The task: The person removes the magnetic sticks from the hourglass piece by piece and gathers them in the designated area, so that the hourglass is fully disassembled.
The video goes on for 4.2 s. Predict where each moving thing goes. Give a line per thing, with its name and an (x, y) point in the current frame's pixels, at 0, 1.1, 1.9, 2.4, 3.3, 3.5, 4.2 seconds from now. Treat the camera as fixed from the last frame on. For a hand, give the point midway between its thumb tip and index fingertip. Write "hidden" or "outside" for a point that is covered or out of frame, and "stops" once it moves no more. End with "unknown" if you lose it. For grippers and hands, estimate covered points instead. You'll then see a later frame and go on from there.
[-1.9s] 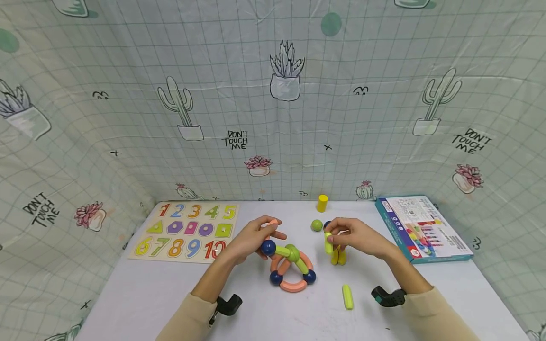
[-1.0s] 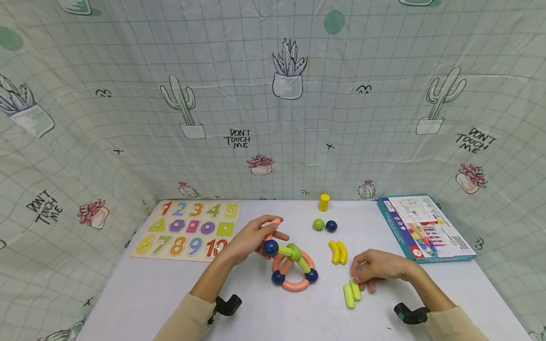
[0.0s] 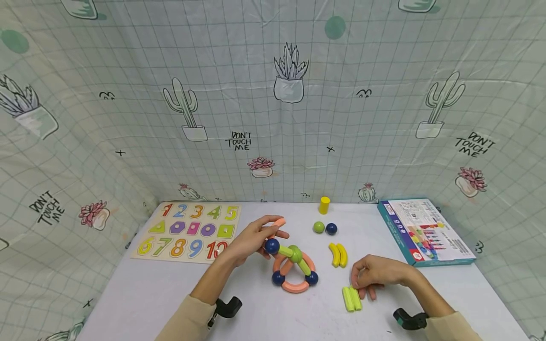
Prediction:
pink curved magnetic stick: (275, 226) (287, 218) (303, 219) (312, 226) (311, 223) (311, 222) (332, 222)
dark blue magnetic ball: (272, 245) (279, 236) (286, 230) (298, 232) (297, 227) stops
light green straight magnetic stick: (285, 251) (289, 245) (290, 241) (296, 244) stops
left hand: (282, 221) (289, 219) (295, 225) (303, 236) (300, 239) stops
right hand: (354, 281) (296, 212) (310, 217) (316, 224) (313, 222) (313, 221) (335, 221)

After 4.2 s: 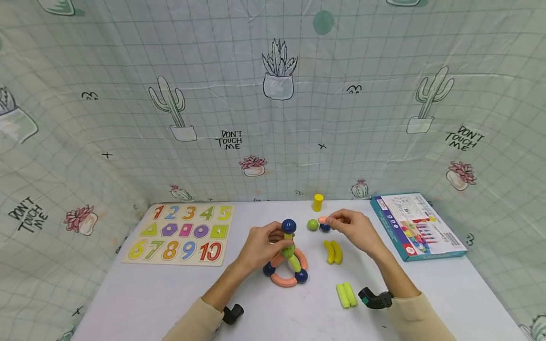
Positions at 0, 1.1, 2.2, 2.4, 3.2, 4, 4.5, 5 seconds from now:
pink curved magnetic stick: (325, 220) (345, 252) (343, 252) (343, 253) hidden hidden (343, 253) (343, 253)
dark blue magnetic ball: (288, 226) (289, 225) (288, 228) (288, 228) (288, 228) (288, 227) (302, 204) (335, 209)
right hand: (329, 219) (344, 246) (342, 245) (343, 243) (285, 228) (286, 228) (300, 207) (332, 206)

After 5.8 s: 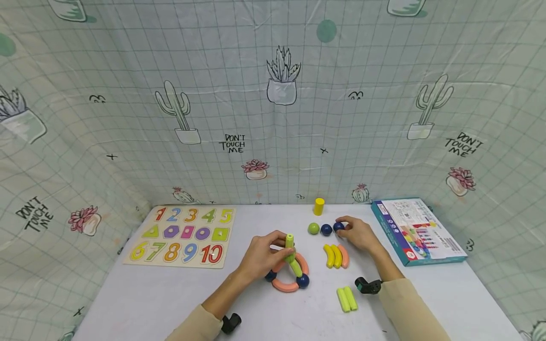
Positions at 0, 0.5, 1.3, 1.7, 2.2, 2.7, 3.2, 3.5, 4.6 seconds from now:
light green straight magnetic stick: (290, 243) (289, 243) (289, 243) (289, 243) (288, 244) (288, 247) (287, 247) (289, 247) (356, 275)
left hand: (294, 244) (294, 245) (294, 246) (295, 248) (296, 255) stops
right hand: (337, 225) (337, 225) (339, 223) (317, 222) (288, 247) (287, 249) (287, 249) (289, 246) (350, 267)

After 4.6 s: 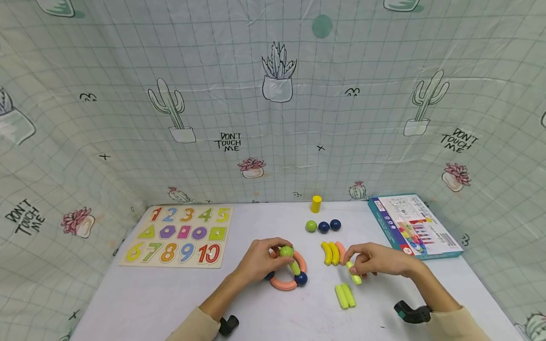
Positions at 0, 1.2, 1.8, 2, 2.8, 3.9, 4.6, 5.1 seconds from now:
light green straight magnetic stick: (354, 273) (357, 295) stops
right hand: (348, 264) (351, 282) (312, 251) (293, 247) (286, 253) stops

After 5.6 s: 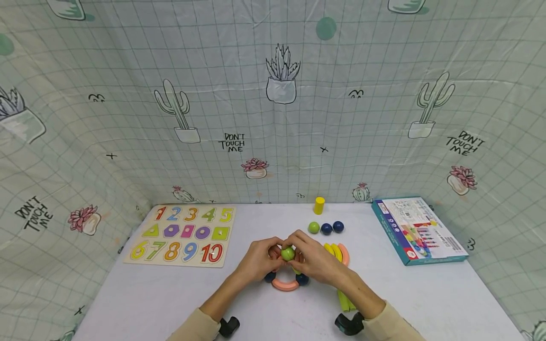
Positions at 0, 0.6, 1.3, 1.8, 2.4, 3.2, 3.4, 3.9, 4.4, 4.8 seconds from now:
green magnetic ball: (288, 254) (288, 253) (287, 247) (297, 228) (299, 224) (300, 227) stops
right hand: (287, 255) (288, 255) (288, 247) (297, 228) (301, 223) (302, 225) (302, 224) (301, 223) (300, 227) (297, 265)

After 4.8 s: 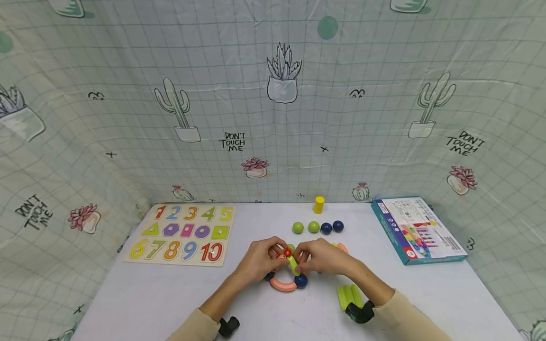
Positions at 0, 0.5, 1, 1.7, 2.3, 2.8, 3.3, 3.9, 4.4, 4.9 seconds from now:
light green straight magnetic stick: (293, 265) (293, 265) (295, 265) (346, 273) (369, 299) (365, 299) (363, 297) (363, 297) hidden hidden
right hand: (297, 264) (295, 268) (296, 265) (344, 266) (368, 287) (363, 287) (358, 274) (301, 251) (288, 252) (290, 245)

